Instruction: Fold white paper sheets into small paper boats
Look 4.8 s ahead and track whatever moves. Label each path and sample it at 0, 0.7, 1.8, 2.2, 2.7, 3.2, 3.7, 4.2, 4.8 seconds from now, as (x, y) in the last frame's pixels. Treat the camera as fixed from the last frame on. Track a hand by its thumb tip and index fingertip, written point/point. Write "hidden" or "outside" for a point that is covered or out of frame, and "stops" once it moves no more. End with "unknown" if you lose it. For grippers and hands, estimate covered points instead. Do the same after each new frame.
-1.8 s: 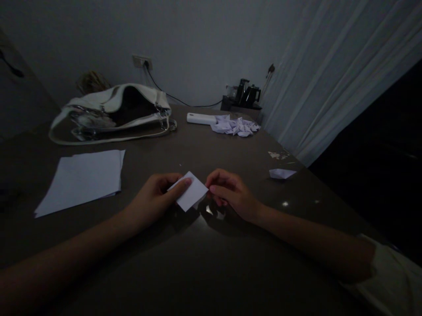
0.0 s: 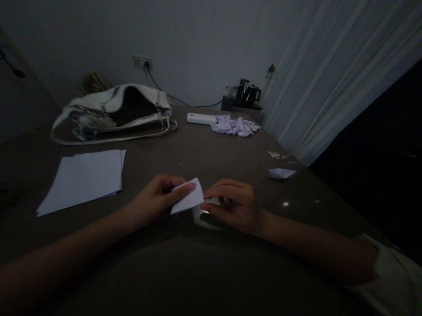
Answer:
small folded white paper: (189, 196) (192, 198) (189, 191) (189, 191) (190, 192) (189, 194) (195, 179) (205, 211) (202, 209)
left hand: (199, 188)/(192, 203) (199, 193)/(192, 207) (194, 182)/(193, 196) (194, 181)/(193, 195) (194, 182)/(193, 195) (196, 183)/(193, 197) (200, 195)/(192, 201) (202, 221)/(193, 230) (203, 216)/(191, 229)
right hand: (202, 209)/(202, 202) (203, 208)/(205, 207) (202, 191)/(208, 203) (204, 188)/(206, 202) (206, 185)/(208, 200) (202, 191)/(210, 203) (209, 179)/(213, 192) (199, 205)/(211, 216) (202, 195)/(213, 215)

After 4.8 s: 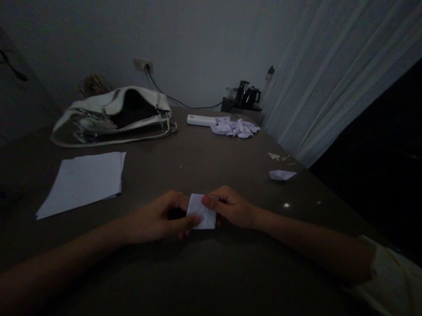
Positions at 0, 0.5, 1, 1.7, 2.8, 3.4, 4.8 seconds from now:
small folded white paper: (202, 212) (202, 218) (203, 219) (207, 201) (199, 185) (199, 185) (200, 196)
left hand: (203, 218)/(191, 231) (202, 216)/(191, 232) (203, 204)/(189, 232) (203, 203)/(195, 221) (201, 196)/(198, 186) (199, 191)/(199, 187) (200, 188)/(202, 180)
right hand: (201, 198)/(212, 217) (201, 199)/(218, 219) (201, 199)/(219, 216) (210, 182)/(217, 208) (211, 184)/(202, 182) (212, 188)/(202, 180) (202, 191)/(201, 195)

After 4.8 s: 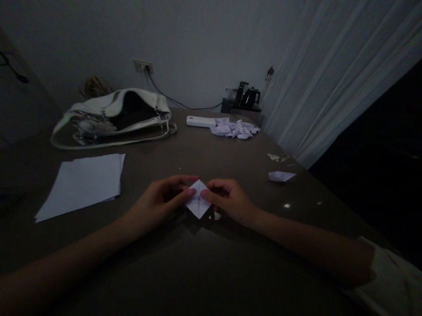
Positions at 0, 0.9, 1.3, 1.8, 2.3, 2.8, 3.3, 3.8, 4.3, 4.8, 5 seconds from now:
left hand: (198, 191)/(200, 182) (197, 194)/(200, 183) (197, 193)/(201, 184) (200, 196)/(203, 194) (196, 188)/(196, 187) (199, 195)/(202, 186) (199, 195)/(202, 184) stops
right hand: (200, 194)/(199, 197) (198, 200)/(201, 203) (199, 196)/(203, 187) (201, 192)/(205, 182) (202, 185)/(204, 184) (202, 185)/(201, 189) (203, 184)/(202, 187) (203, 186)/(198, 185) (204, 184)/(202, 189) (203, 188)/(197, 185) (202, 188)/(197, 183)

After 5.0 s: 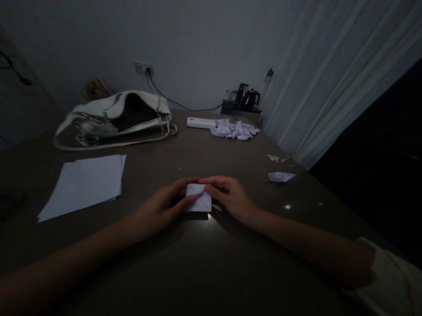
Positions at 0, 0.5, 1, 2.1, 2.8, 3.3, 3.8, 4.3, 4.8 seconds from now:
small folded white paper: (198, 197) (199, 197) (199, 197) (196, 196) (196, 196) (200, 207) (201, 205) (206, 197) (207, 196)
left hand: (197, 196)/(201, 182) (197, 196)/(201, 181) (198, 196)/(201, 181) (197, 191)/(200, 179) (197, 190)/(200, 178) (198, 201)/(206, 188) (199, 200)/(205, 186) (201, 198)/(194, 210) (197, 194)/(188, 213)
right hand: (203, 188)/(197, 183) (203, 187)/(198, 184) (203, 186)/(198, 187) (205, 183)/(204, 191) (208, 181)/(204, 189) (199, 201)/(202, 209) (199, 197)/(207, 208) (203, 189)/(209, 201) (205, 187)/(211, 199)

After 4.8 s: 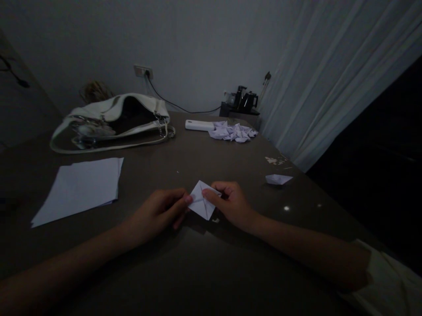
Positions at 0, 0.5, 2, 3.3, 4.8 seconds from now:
small folded white paper: (204, 200) (203, 202) (195, 201) (196, 198) (195, 196)
left hand: (194, 198)/(185, 217) (194, 200)/(185, 218) (195, 200)/(190, 216) (194, 198)/(198, 184) (196, 200)/(205, 198)
right hand: (202, 191)/(208, 203) (200, 194)/(208, 206) (203, 186)/(202, 207) (204, 185)/(201, 202) (198, 195)/(193, 189)

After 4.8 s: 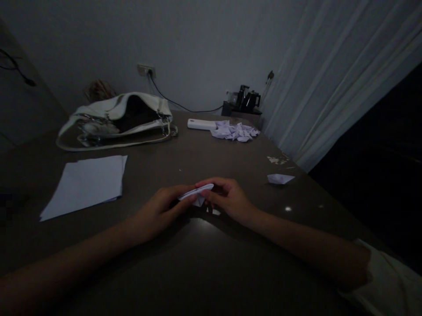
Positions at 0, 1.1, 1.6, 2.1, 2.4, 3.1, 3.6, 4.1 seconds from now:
small folded white paper: (198, 194) (197, 193) (198, 198) (200, 194) (200, 192) (199, 202) (196, 205) (194, 214)
left hand: (199, 198)/(207, 196) (196, 194)/(201, 202) (197, 195)/(189, 217) (195, 190)/(191, 211) (192, 188)/(190, 208) (198, 198)/(192, 215) (197, 199)/(189, 218) (200, 206)/(190, 224)
right hand: (200, 193)/(196, 187) (207, 183)/(200, 184) (203, 190)/(201, 193) (205, 186)/(205, 190) (207, 185)/(207, 189) (202, 193)/(201, 197) (201, 191)/(198, 198) (198, 201)/(197, 205)

